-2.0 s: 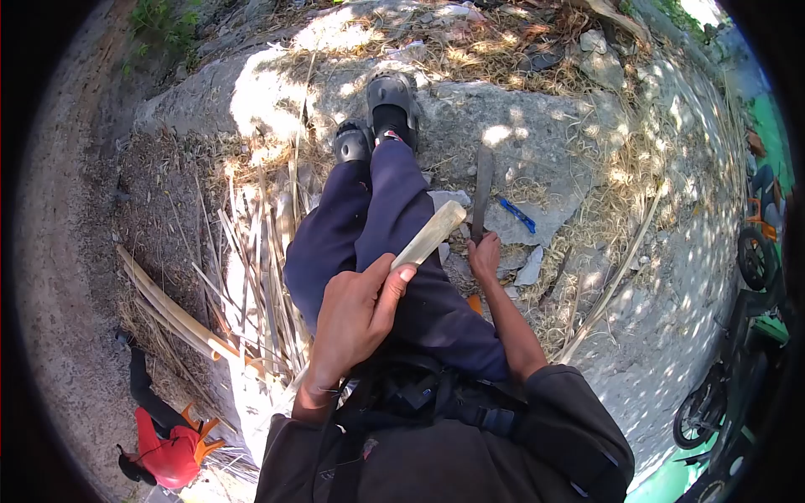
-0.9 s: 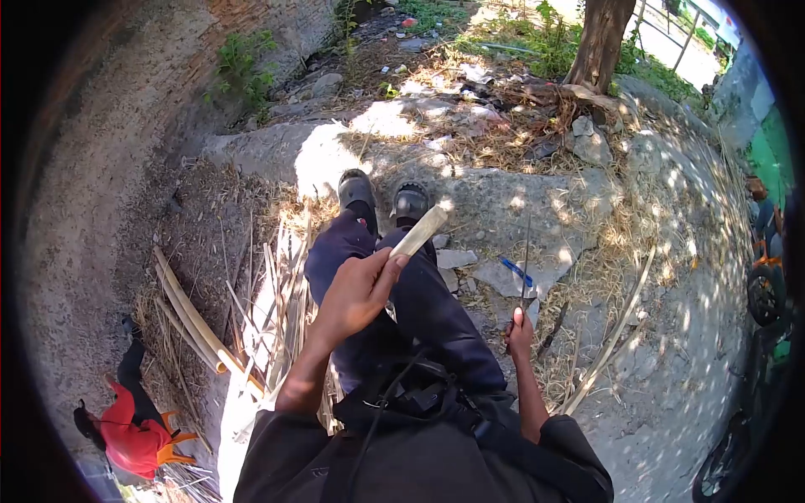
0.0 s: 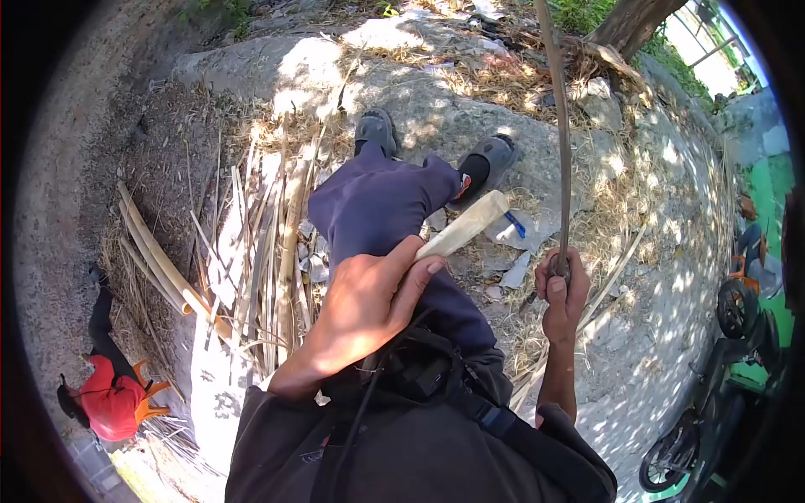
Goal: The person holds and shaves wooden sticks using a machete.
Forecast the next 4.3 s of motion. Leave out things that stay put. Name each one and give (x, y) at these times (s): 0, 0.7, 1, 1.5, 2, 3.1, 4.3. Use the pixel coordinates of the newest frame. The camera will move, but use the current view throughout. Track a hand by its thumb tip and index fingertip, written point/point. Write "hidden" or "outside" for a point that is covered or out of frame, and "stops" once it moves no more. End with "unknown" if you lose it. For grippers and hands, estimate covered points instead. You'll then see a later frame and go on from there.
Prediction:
machete with dark handle: (565, 157) (428, 140) (429, 148) (420, 154) (537, 114) (425, 150) (427, 150)
long pale flat wooden stick: (450, 236) (470, 202) (387, 262) (467, 195) (459, 198) (460, 200) (491, 156)
left hand: (432, 263)/(420, 274) (465, 200)/(458, 206) (467, 200)/(461, 219) (468, 197)/(456, 212) (459, 204)/(448, 212) (488, 209)/(485, 199) (484, 184)/(475, 205)
right hand: (555, 275)/(545, 259) (482, 233)/(509, 213) (478, 218)/(505, 204) (469, 215)/(495, 208) (543, 170)/(551, 192) (480, 217)/(509, 201) (481, 214)/(518, 197)

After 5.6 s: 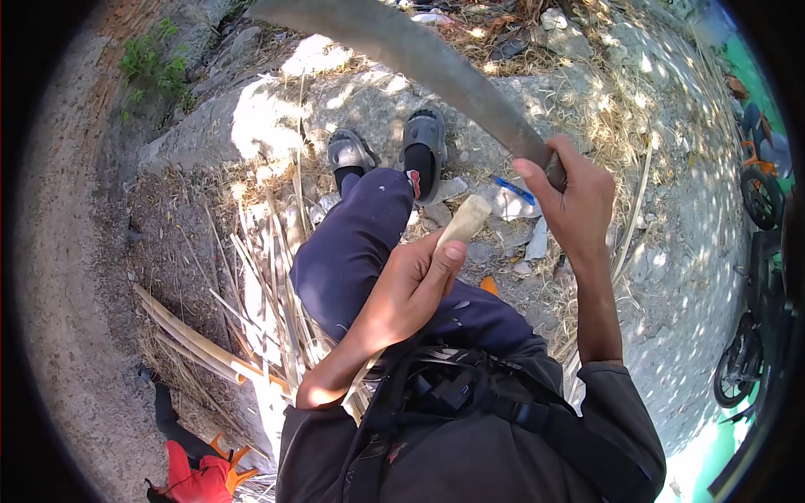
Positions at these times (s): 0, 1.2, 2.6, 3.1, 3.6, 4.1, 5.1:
machete with dark handle: (450, 75) (375, 211) (382, 193) (402, 150) (449, 104) (385, 188) (399, 165)
long pale flat wooden stick: (453, 234) (390, 348) (449, 242) (452, 241) (452, 235) (395, 333) (404, 328)
left hand: (454, 230)/(452, 266) (456, 238)/(465, 254) (462, 244)/(461, 262) (466, 254)/(461, 274) (461, 248)/(458, 269) (458, 237)/(455, 255) (462, 238)/(457, 260)
right hand: (506, 166)/(545, 158) (461, 266)/(492, 223) (489, 231)/(500, 213) (502, 209)/(508, 190) (510, 212)/(520, 195) (474, 232)/(479, 212) (483, 227)/(492, 213)

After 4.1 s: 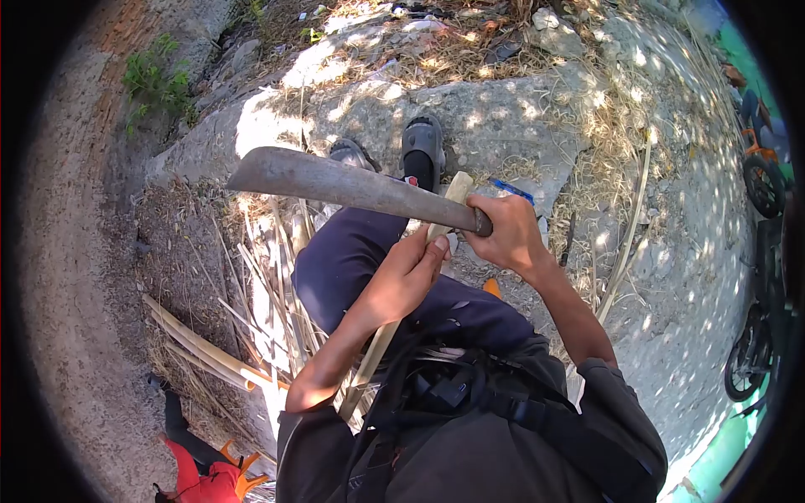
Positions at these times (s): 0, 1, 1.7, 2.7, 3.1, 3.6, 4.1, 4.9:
machete with dark handle: (377, 192) (389, 170) (383, 175) (398, 160) (411, 136) (431, 112) (377, 174) (385, 181)
long pale flat wooden stick: (387, 329) (396, 325) (441, 227) (448, 226) (449, 235) (444, 239) (442, 238) (435, 237)
left hand: (446, 236)/(444, 254) (449, 237)/(445, 258) (441, 244)/(439, 235) (443, 250)/(435, 245) (444, 257)/(436, 250) (427, 235)/(452, 272) (446, 245)/(456, 244) (445, 245)/(445, 227)
right hand: (464, 231)/(469, 212) (472, 226)/(480, 212) (466, 221)/(475, 207) (479, 219)/(487, 205) (477, 208)/(485, 194) (488, 223)/(500, 219) (465, 253)/(491, 225) (464, 264)/(482, 236)

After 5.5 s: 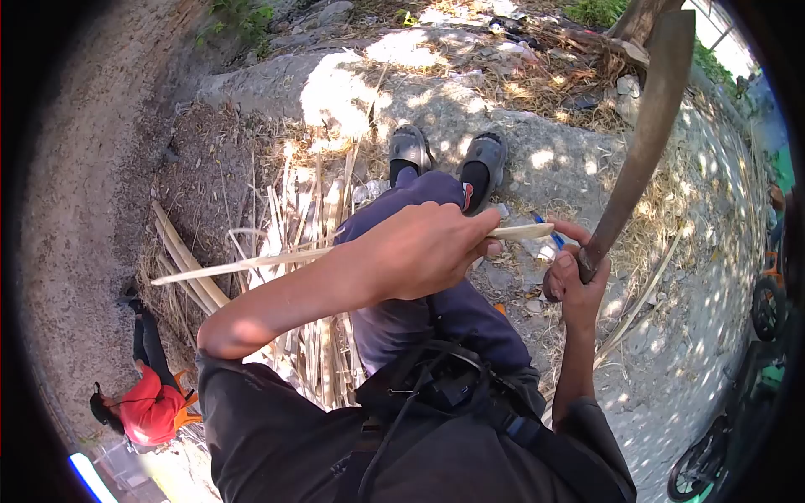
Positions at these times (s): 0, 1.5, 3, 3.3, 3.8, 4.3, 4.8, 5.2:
machete with dark handle: (635, 170) (639, 196) (503, 114) (549, 66) (585, 63) (654, 75) (604, 85) (604, 71)
long pale flat wooden stick: (308, 255) (442, 46) (609, 101) (612, 99) (597, 138) (602, 150) (594, 166) (589, 151)
left hand: (495, 240)/(473, 231) (547, 176)/(529, 177) (516, 261)/(501, 262) (499, 277)/(480, 277) (493, 284)/(480, 280) (481, 295)/(479, 277) (473, 310)/(463, 294) (448, 304)/(441, 292)
right hand: (555, 252)/(554, 226) (525, 250)/(523, 249) (587, 190)/(597, 169) (604, 160)/(615, 145) (620, 145)/(629, 135) (647, 145)/(655, 144) (633, 159)/(640, 159) (635, 138)/(641, 135)

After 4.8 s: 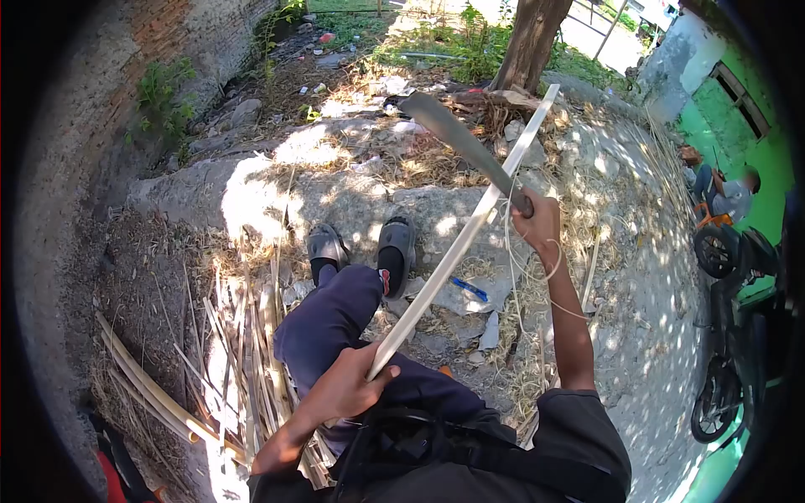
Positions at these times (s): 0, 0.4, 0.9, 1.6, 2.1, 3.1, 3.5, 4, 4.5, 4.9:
machete with dark handle: (475, 151) (475, 138) (534, 134) (522, 214) (526, 257) (400, 208) (475, 180) (371, 233) (356, 294) (359, 288)
long pale flat wooden stick: (470, 229) (461, 219) (442, 254) (433, 255) (333, 190) (435, 184) (452, 211) (457, 192) (475, 192) (471, 185)
left hand: (401, 372)/(390, 362) (378, 371)/(370, 364) (337, 409)/(332, 399) (341, 392)/(320, 401) (278, 324)/(260, 334) (420, 299)/(400, 287) (416, 297)/(395, 289) (424, 307)/(406, 289) (418, 315)/(422, 304) (422, 310)/(422, 294)
right hand: (514, 205)/(520, 202) (513, 186)/(518, 181) (551, 180)/(556, 182) (502, 238)/(506, 248) (514, 266)/(521, 277) (450, 287)/(462, 284) (446, 283)/(458, 287) (439, 293)/(448, 288) (447, 297)/(453, 287) (448, 282)/(455, 276)

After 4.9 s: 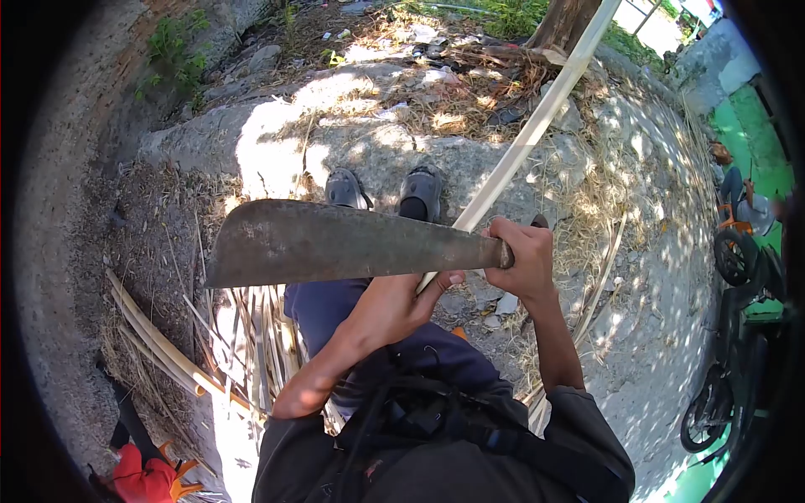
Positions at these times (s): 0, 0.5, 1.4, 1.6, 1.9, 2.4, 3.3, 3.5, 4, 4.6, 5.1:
machete with dark handle: (384, 245) (392, 228) (619, 123) (625, 133) (576, 135) (649, 174) (560, 150) (554, 137) (553, 128) (373, 241) (386, 227)
long pale flat wooden stick: (526, 138) (524, 127) (531, 171) (559, 177) (558, 193) (493, 209) (491, 116) (510, 115) (496, 132) (510, 119) (487, 113)
left hand: (457, 277)/(458, 258) (455, 269)/(454, 239) (437, 320)/(414, 308) (451, 321)/(425, 305) (440, 322)/(417, 307) (354, 380)/(329, 373) (454, 242)/(451, 247) (453, 246)/(452, 252) (467, 257)/(447, 254) (471, 275)/(464, 247) (444, 254)/(440, 234)
right hand: (487, 246)/(495, 240) (489, 223)/(499, 222) (605, 182)/(608, 191) (601, 193)/(602, 199) (592, 187)/(598, 185) (625, 185)/(626, 194) (501, 214)/(478, 207) (478, 215)/(476, 209) (490, 210)/(491, 219) (487, 256)/(491, 238) (480, 232)/(476, 214)

